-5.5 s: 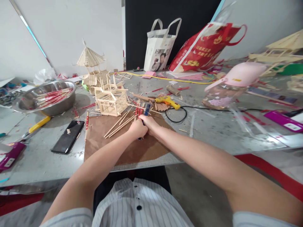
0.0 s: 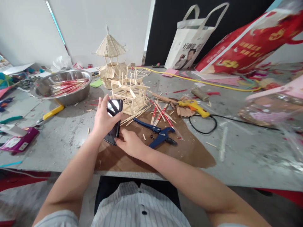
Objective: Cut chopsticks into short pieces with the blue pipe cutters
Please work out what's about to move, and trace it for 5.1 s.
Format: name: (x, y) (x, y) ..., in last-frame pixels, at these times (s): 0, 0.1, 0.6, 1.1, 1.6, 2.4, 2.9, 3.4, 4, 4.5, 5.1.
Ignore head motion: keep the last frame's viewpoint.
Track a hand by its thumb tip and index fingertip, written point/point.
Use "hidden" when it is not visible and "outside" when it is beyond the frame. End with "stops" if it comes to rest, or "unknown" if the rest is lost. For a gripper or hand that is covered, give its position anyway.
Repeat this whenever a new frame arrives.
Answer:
black smartphone: (114, 121) (117, 122) (119, 123) (119, 120) (121, 113) (122, 112) (122, 112) (121, 112) (116, 111) stops
right hand: (116, 139)/(114, 134) (119, 140)/(117, 135) (120, 140)/(119, 136) (123, 136)/(120, 132) (129, 127)/(125, 123) (111, 157)/(120, 150) (111, 154)/(121, 149) (115, 152)/(124, 150) (133, 127)/(138, 135) (132, 129)/(131, 132) (132, 129)/(131, 132)

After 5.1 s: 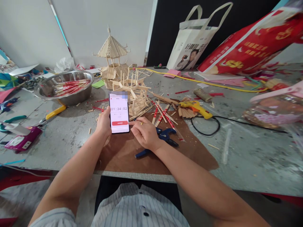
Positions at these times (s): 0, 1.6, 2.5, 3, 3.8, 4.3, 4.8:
black smartphone: (119, 112) (78, 122) stops
short chopstick piece: hidden hidden hidden (142, 109) (132, 95) stops
left hand: (111, 106)/(115, 108) (78, 113)/(75, 115) (136, 113)/(138, 113) (140, 110)/(139, 108) (133, 97)/(133, 103) (131, 95)/(134, 102) (132, 96)/(135, 101)
right hand: (133, 129)/(132, 132) (169, 113)/(168, 114) (164, 104)/(164, 107) (149, 109)/(151, 113) (150, 86)/(147, 90) (135, 85)/(138, 85) (130, 88)/(134, 89)

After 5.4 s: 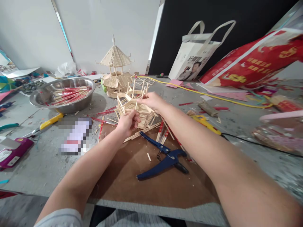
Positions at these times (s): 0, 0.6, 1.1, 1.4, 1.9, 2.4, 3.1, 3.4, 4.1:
blue pipe cutters: (169, 158) (169, 158) (169, 158) (169, 158) (169, 158) (169, 158) (169, 158) (165, 159) (175, 152)
short chopstick piece: (136, 107) (136, 108) (136, 109) (135, 108) (136, 108) (136, 108) (140, 108) (151, 115) (145, 129)
left hand: (135, 110)/(138, 115) (134, 111)/(139, 115) (133, 116)/(138, 117) (133, 117)/(138, 118) (132, 113)/(138, 117) (135, 112)/(138, 116) (141, 112)/(140, 117) (150, 120)/(147, 125) (140, 134)/(139, 138)
right hand: (135, 100)/(138, 101) (135, 100)/(138, 101) (135, 101)/(139, 102) (135, 101)/(140, 102) (135, 100)/(139, 101) (135, 101)/(139, 101) (153, 138)/(151, 138) (148, 160)/(152, 160) (162, 146)/(167, 149)

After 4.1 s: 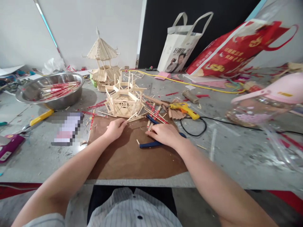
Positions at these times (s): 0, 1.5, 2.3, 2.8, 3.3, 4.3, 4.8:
blue pipe cutters: (159, 136) (165, 137) stops
short chopstick piece: (131, 118) (135, 123) (132, 119) (136, 119) (138, 124) (134, 127) (135, 127)
long bare chopstick: hidden hidden hidden (149, 113) (143, 116) (135, 122) (136, 122)
left hand: (127, 123)/(127, 126) (130, 128)/(129, 131) (128, 124)/(127, 127) (134, 124)/(134, 129) (136, 133)/(135, 136) (135, 129)/(135, 131) (135, 129)/(134, 132)
right hand: (147, 132)/(152, 134) (154, 115)/(155, 116) (154, 120)/(157, 123) (143, 118)/(143, 119) (138, 124)/(138, 125) (134, 134)/(131, 133) (134, 133)/(132, 133)

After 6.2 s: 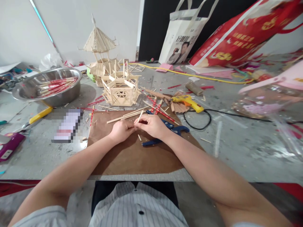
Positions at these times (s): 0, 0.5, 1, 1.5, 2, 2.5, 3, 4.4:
blue pipe cutters: (173, 131) (169, 133) (163, 130) (155, 125) (134, 122) (136, 110) (143, 106) (145, 105)
short chopstick piece: (139, 120) (134, 120) (128, 120) (127, 124) (136, 132) (139, 130) (146, 134) (137, 121)
long bare chopstick: (141, 117) (134, 114) (126, 112) (126, 113) (139, 123) (145, 121) (155, 128) (144, 114)
right hand: (135, 124)/(135, 126) (161, 122)/(164, 118) (153, 116)/(147, 115) (145, 120)/(139, 120) (139, 126)/(134, 124) (147, 114)/(148, 112) (146, 114)/(138, 109) (144, 115)/(146, 116)

